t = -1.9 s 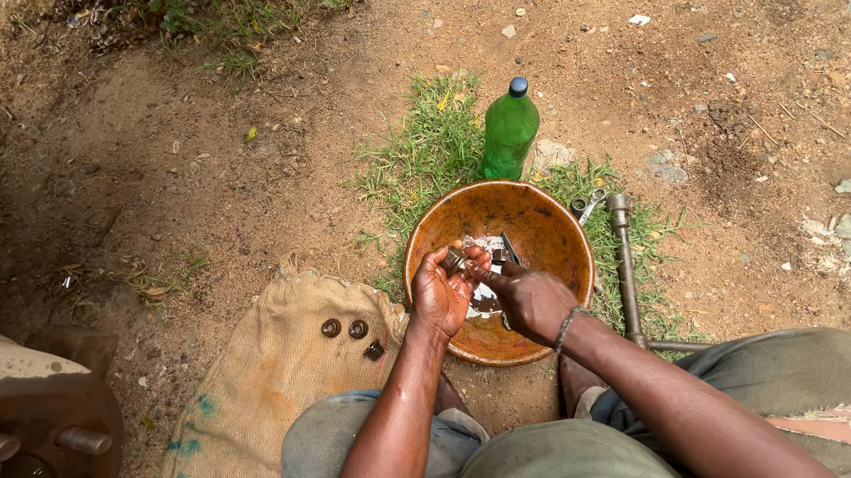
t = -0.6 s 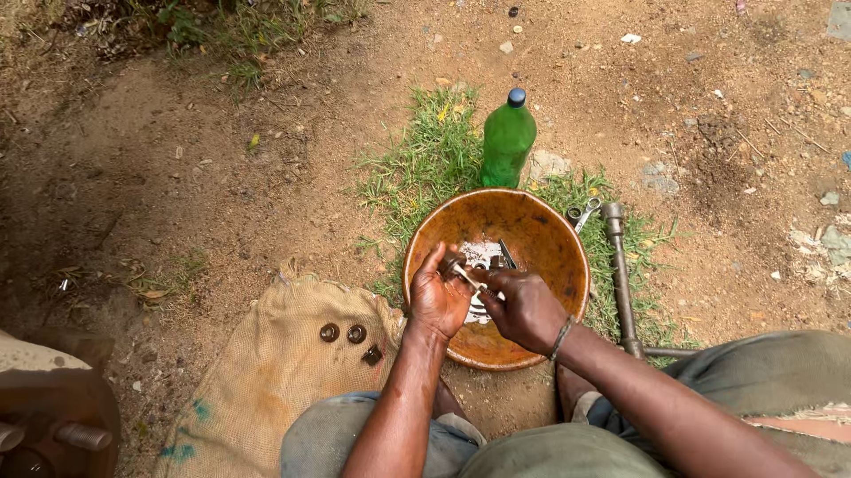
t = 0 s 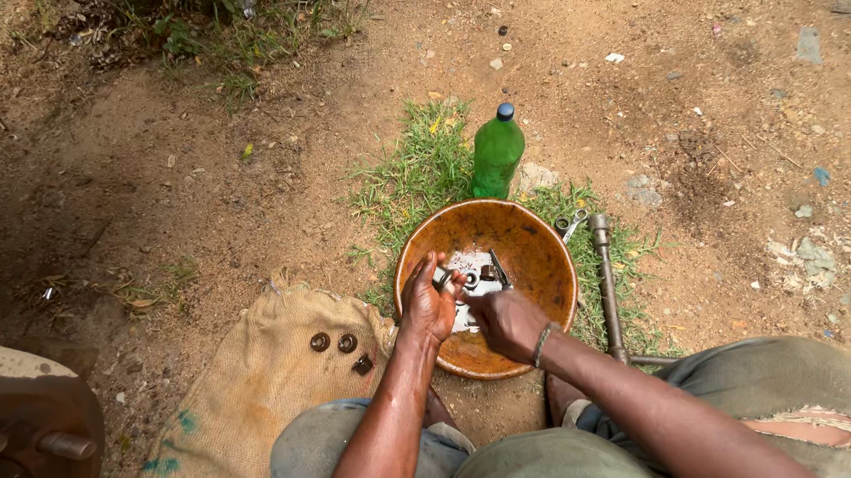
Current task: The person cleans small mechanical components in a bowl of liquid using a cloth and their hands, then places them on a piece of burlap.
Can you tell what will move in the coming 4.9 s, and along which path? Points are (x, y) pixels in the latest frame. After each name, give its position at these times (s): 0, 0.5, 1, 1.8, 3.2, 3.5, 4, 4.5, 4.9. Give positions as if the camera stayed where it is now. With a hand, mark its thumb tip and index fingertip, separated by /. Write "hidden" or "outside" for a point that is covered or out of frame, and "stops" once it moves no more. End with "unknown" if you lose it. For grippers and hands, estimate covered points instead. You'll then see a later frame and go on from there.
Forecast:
dark flanged lug nut: (440, 280) (423, 281) (429, 271) (446, 274) (419, 285) (425, 280) (430, 289) (444, 281) (427, 279)
white toothbrush: (456, 301) (453, 314) (443, 280) hidden (474, 327) (454, 317) (484, 325) (471, 308) (503, 297)
left hand: (427, 254)/(439, 257) (385, 256)/(428, 261) (401, 243)/(419, 243) (431, 246)/(444, 255) (379, 251)/(425, 257) (387, 254)/(421, 258) (390, 254)/(439, 254) (398, 247)/(444, 252) (391, 253)/(418, 257)
right hand: (475, 307)/(466, 302) (456, 321)/(439, 311) (461, 302)/(449, 290) (475, 297)/(468, 295) (460, 320)/(434, 303) (457, 315)/(437, 309) (472, 322)/(445, 304) (480, 312)/(475, 318) (514, 307)/(504, 294)

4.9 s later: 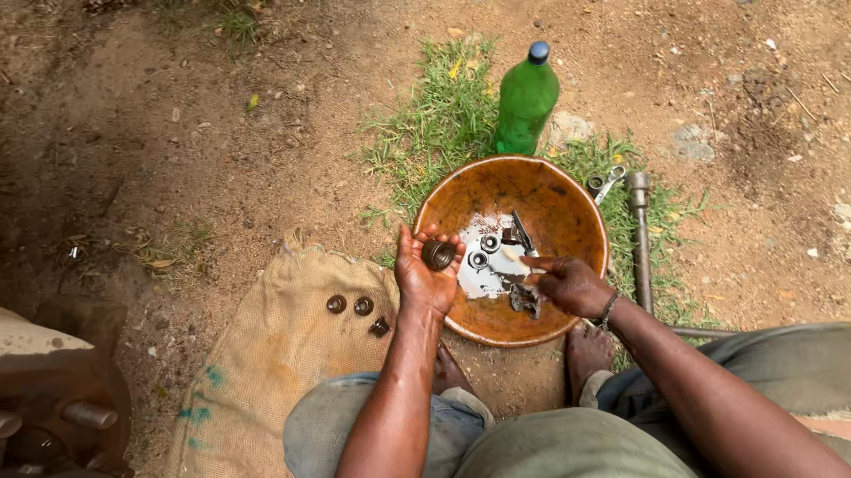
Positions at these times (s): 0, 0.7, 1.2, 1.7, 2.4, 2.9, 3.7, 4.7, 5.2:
dark flanged lug nut: (437, 254) (446, 254) (448, 256) (452, 256) (465, 245) (472, 244) (484, 241) (492, 245) (487, 247)
white toothbrush: (521, 266) (525, 247) stops
small dark gray rag: (524, 300) (505, 284) (493, 284) (503, 274) (524, 254) (439, 266) (520, 256) (517, 247) (510, 264)
left hand: (398, 227)/(428, 229) (431, 240)/(442, 242) (431, 243)/(443, 242) (437, 243)/(448, 246) (446, 233)/(465, 243) (456, 226)/(474, 241) (497, 252)/(482, 228) stops
right hand: (533, 279)/(522, 264) (517, 297)/(506, 294) (512, 289)/(500, 286) (510, 270)/(490, 251) (521, 234)/(512, 237) (441, 236)/(432, 240) (504, 230)/(498, 223) (508, 221)/(495, 226) (511, 233)/(498, 236)

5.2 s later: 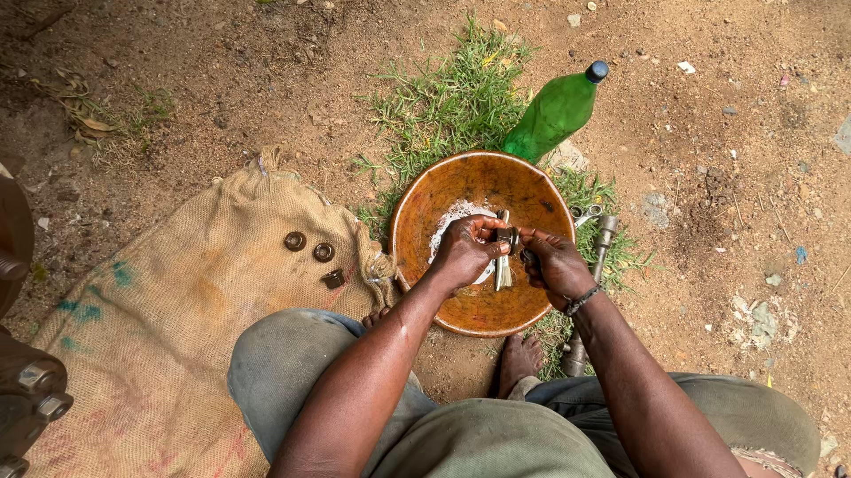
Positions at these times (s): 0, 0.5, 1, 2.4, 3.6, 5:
dark flanged lug nut: (507, 239) (502, 238) (503, 241) (504, 244) (489, 251) (488, 248)
left hand: (509, 247)/(506, 227) (504, 246)/(501, 229) (507, 248)/(504, 229) (501, 248)/(503, 231) (498, 253)/(495, 247) (493, 262)/(491, 239)
right hand: (538, 234)/(525, 232) (540, 231)/(526, 223) (535, 236)/(521, 232) (514, 261)/(513, 237) (509, 267)/(506, 264) (509, 256)/(504, 255)

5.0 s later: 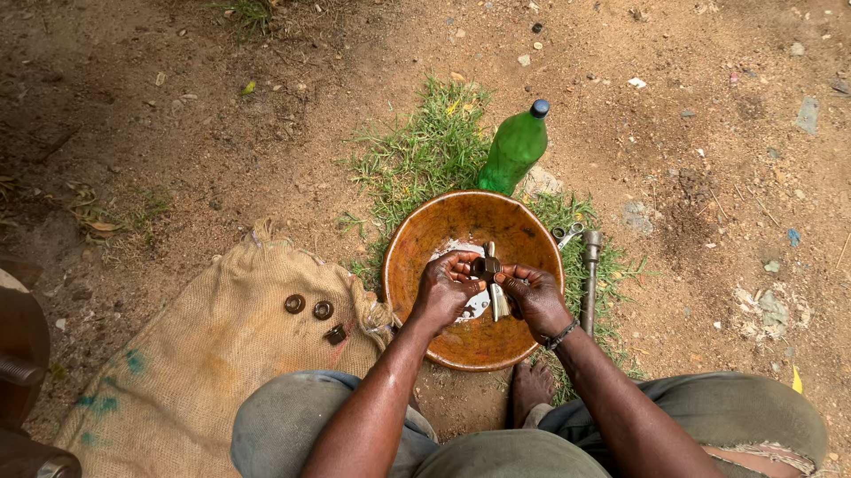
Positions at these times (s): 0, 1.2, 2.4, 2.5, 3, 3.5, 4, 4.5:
dark flanged lug nut: (487, 270) hidden (322, 336) stops
small dark gray rag: hidden hidden hidden hidden hidden (471, 310) (502, 313) (512, 290)
dark flanged lug nut: hidden hidden hidden (452, 281) (474, 272) (486, 271) (503, 271) (489, 296)
left hand: (485, 285)/(480, 263) (472, 261)/(465, 230) (453, 258)/(450, 247) (452, 267)/(448, 257) (464, 286)/(459, 279) (460, 290)/(455, 283) (482, 296)/(474, 271) (463, 275)/(468, 278)
right hand: (500, 276)/(495, 276) (500, 272)/(505, 275) (487, 325)/(488, 320) (492, 323)/(490, 315) (472, 310)/(460, 299) (467, 335)/(467, 335) (494, 295)/(487, 290) (522, 295)/(513, 276)

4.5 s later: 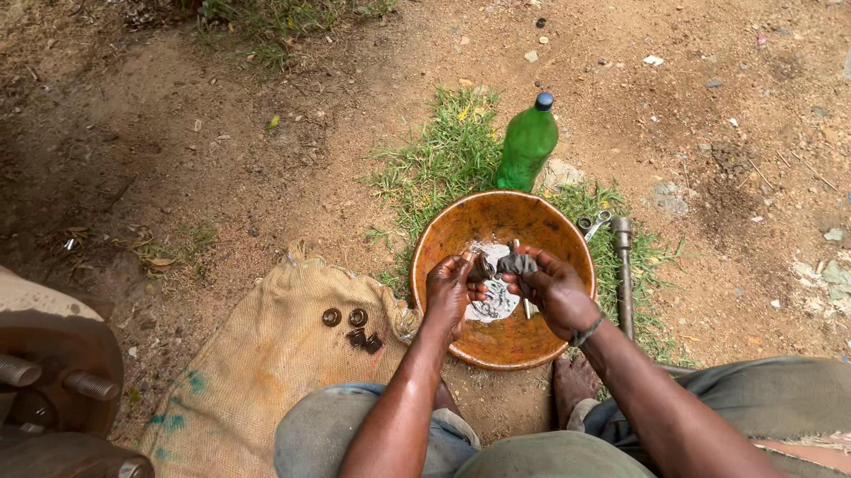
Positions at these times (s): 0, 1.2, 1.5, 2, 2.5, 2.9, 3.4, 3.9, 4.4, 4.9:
dark flanged lug nut: (477, 268) (489, 270) (488, 269) (493, 267) (496, 268) (495, 266) (493, 264) (486, 249) (496, 257) (490, 264)
left hand: (469, 258)/(476, 261) (504, 276)/(498, 260) (510, 272)/(500, 255) (502, 270)/(497, 268) (501, 282)/(499, 266) (503, 271)/(497, 269) (505, 270)/(494, 263) (493, 264)/(479, 253) (495, 271)/(488, 241) (490, 282)/(487, 248)
right hand: (528, 270)/(517, 254) (512, 250)/(492, 272) (512, 244)/(495, 273) (507, 246)/(510, 265) (509, 248)/(504, 273) (505, 242)/(500, 271) (504, 243)/(499, 269) (522, 240)/(501, 247) (509, 274)/(506, 254) (507, 274)/(512, 265)

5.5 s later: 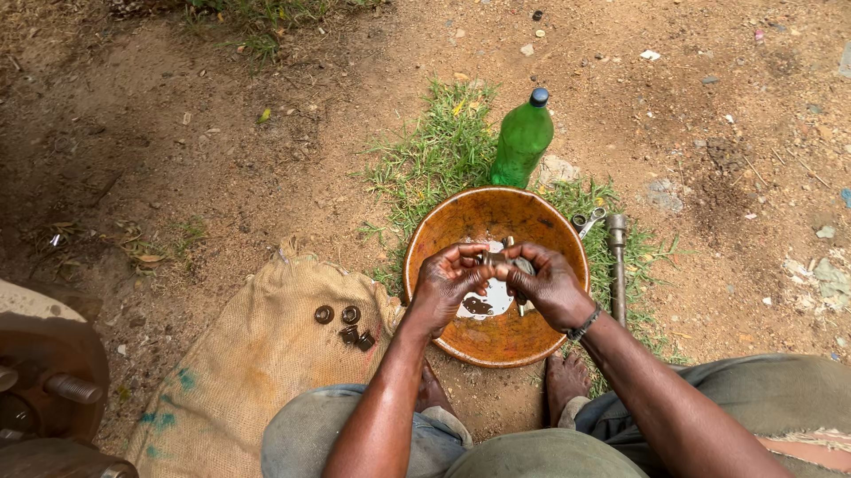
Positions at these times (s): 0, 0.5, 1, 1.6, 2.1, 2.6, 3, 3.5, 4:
small dark gray rag: (523, 268) (519, 265) (518, 290) (523, 280) (527, 272) (489, 274) (488, 275) (496, 263) (458, 282)
dark flanged lug nut: (495, 263) (490, 264) (494, 265) (490, 266) (473, 270) (474, 278) (473, 278) (474, 253) (453, 255)
left hand: (488, 274)/(488, 255) (489, 267)/(486, 252) (490, 283)/(487, 253) (488, 268)/(489, 249) (495, 279)/(479, 247) (490, 286)/(488, 271) (487, 285)/(494, 265) (488, 262)/(482, 241) (436, 254)/(472, 260)
right hand: (497, 271)/(500, 265) (495, 278)/(498, 260) (501, 257)/(501, 270) (497, 266)/(501, 268) (524, 275)/(520, 257) (488, 274)/(482, 270) (486, 275)/(481, 264) (497, 252)/(506, 257) (454, 278)/(460, 277)

